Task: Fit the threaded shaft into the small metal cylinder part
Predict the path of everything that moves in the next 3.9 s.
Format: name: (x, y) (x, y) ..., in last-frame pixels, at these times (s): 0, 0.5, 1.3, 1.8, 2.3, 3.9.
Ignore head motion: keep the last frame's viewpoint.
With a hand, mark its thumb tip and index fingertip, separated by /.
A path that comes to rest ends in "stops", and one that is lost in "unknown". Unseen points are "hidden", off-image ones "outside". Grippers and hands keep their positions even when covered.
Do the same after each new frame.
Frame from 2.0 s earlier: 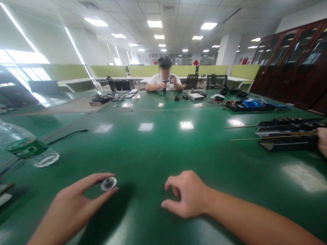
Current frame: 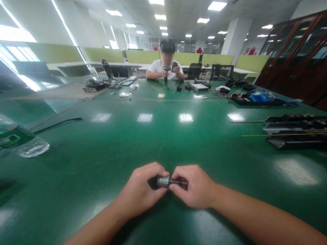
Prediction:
metal cylinder part with dark shaft: (164, 182) (162, 180) (160, 177) (158, 176) (157, 174) hidden
small dark threaded coil piece: (178, 182) (177, 181) (176, 179) (175, 177) (175, 176) (172, 195)
left hand: (166, 184)/(167, 182) (165, 183)/(165, 180) (162, 179)/(164, 176) (161, 178)/(162, 174) (159, 177)/(160, 172) (105, 178)/(101, 165)
right hand: (172, 188)/(174, 186) (172, 187)/(175, 185) (173, 184)/(175, 183) (173, 183)/(175, 182) (173, 181)/(177, 181) (167, 205)/(171, 198)

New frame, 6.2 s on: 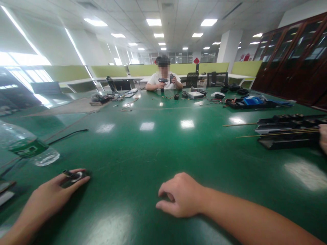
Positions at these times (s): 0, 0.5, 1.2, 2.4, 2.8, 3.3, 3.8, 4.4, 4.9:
metal cylinder part with dark shaft: (76, 177) (149, 163) (153, 178) (151, 177) (151, 177) (151, 178) (150, 178) (149, 177) (147, 174)
small dark threaded coil piece: (68, 174) (158, 166) (171, 183) (170, 181) (170, 181) (170, 182) (170, 182) (170, 182) (170, 179)
left hand: (90, 174)/(87, 172) (152, 169)/(156, 163) (159, 187)/(161, 181) (159, 184)/(160, 179) (159, 185)/(161, 179) (159, 186)/(161, 180) (159, 185)/(161, 180) (157, 184)/(160, 178) (155, 181)/(157, 176)
right hand: (158, 208)/(160, 199) (162, 189)/(173, 188) (167, 190)/(168, 183) (166, 185)/(165, 183) (165, 186)/(164, 181) (165, 187)/(165, 184) (166, 187)/(165, 185) (166, 188)/(167, 185) (167, 183)/(169, 183)

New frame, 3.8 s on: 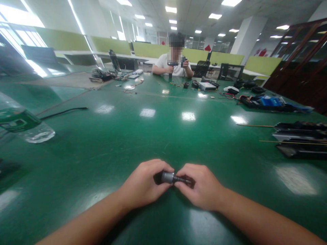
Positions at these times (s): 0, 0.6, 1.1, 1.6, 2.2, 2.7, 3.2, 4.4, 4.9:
metal cylinder part with dark shaft: (168, 178) (167, 177) (165, 173) (160, 171) (144, 152) (96, 140) (94, 142) stops
small dark threaded coil piece: (182, 180) (182, 180) (182, 176) (181, 173) (181, 179) (178, 187) (178, 187) (82, 129) (89, 133)
left hand: (170, 182)/(172, 177) (167, 180)/(171, 175) (165, 176)/(168, 171) (161, 173)/(165, 167) (150, 154)/(148, 146) (112, 135)/(103, 135) (106, 134)/(84, 124) (91, 128)/(78, 124) (102, 135)/(91, 135)
right hand: (178, 186)/(176, 182) (178, 186)/(179, 183) (179, 180)/(180, 180) (179, 178)/(181, 178) (177, 185)/(180, 182) (175, 195)/(176, 189) (175, 195)/(176, 189) (175, 190)/(172, 181) (175, 189)/(172, 181)

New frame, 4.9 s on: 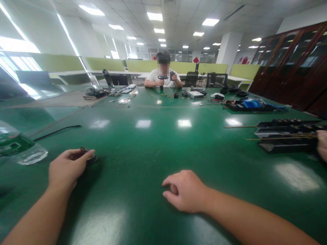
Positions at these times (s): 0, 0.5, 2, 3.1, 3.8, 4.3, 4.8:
metal cylinder part with dark shaft: (91, 158) (99, 153) (157, 182) (155, 181) (154, 179) (152, 177) (152, 176)
small dark threaded coil piece: (83, 150) (93, 149) (173, 182) (172, 182) (172, 179) (171, 178) (172, 176)
left hand: (96, 151)/(86, 152) (109, 153)/(102, 149) (163, 188)/(161, 181) (160, 186)/(159, 179) (159, 183)/(158, 177) (158, 182)/(156, 176) (156, 181)/(156, 173)
right hand: (165, 195)/(162, 188) (165, 195)/(163, 189) (167, 187)/(167, 186) (168, 186)/(170, 186) (169, 183)/(170, 183) (169, 183)/(170, 182) (170, 181)/(171, 180)

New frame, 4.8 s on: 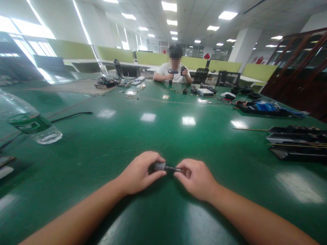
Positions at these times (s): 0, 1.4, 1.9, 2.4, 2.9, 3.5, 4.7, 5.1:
metal cylinder part with dark shaft: (161, 167) (99, 140) (104, 142) (104, 142) (104, 142) (104, 142) (164, 172) (164, 175)
small dark threaded coil piece: (179, 170) (174, 180) (131, 153) (90, 128) (97, 135) hidden (173, 175) (177, 178)
left hand: (165, 173)/(164, 165) (111, 139)/(98, 139) (174, 184)/(184, 183) (101, 126)/(91, 125) (101, 129)/(95, 128) (105, 133)/(100, 125) (165, 176)/(170, 170) (167, 181)/(167, 174)
right hand: (177, 174)/(178, 173) (172, 187)/(173, 183) (174, 181)/(181, 187) (172, 185)/(170, 180) (173, 186)/(170, 180) (173, 188)/(170, 181) (172, 188)/(173, 173) (176, 185)/(172, 175)

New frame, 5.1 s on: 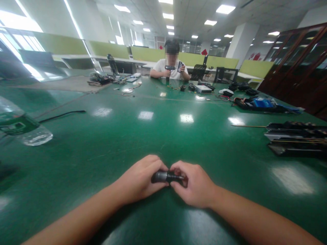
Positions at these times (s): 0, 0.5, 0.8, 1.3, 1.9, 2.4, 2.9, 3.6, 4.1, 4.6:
metal cylinder part with dark shaft: (162, 176) (163, 178) (164, 180) (164, 178) (163, 177) (161, 175) (160, 173) (158, 171) (156, 168) (151, 161)
left hand: (166, 181)/(165, 175) (169, 184)/(168, 176) (169, 185)/(168, 178) (168, 183)/(167, 177) (166, 181)/(166, 175) (165, 179)/(164, 173) (162, 177)/(162, 172) (160, 176)/(161, 170) (158, 173)/(159, 167) (156, 166)/(153, 160)
right hand: (175, 185)/(171, 175) (171, 185)/(170, 180) (172, 184)/(170, 183) (173, 184)/(172, 184) (173, 184)/(173, 183) (173, 181)/(173, 180) stops

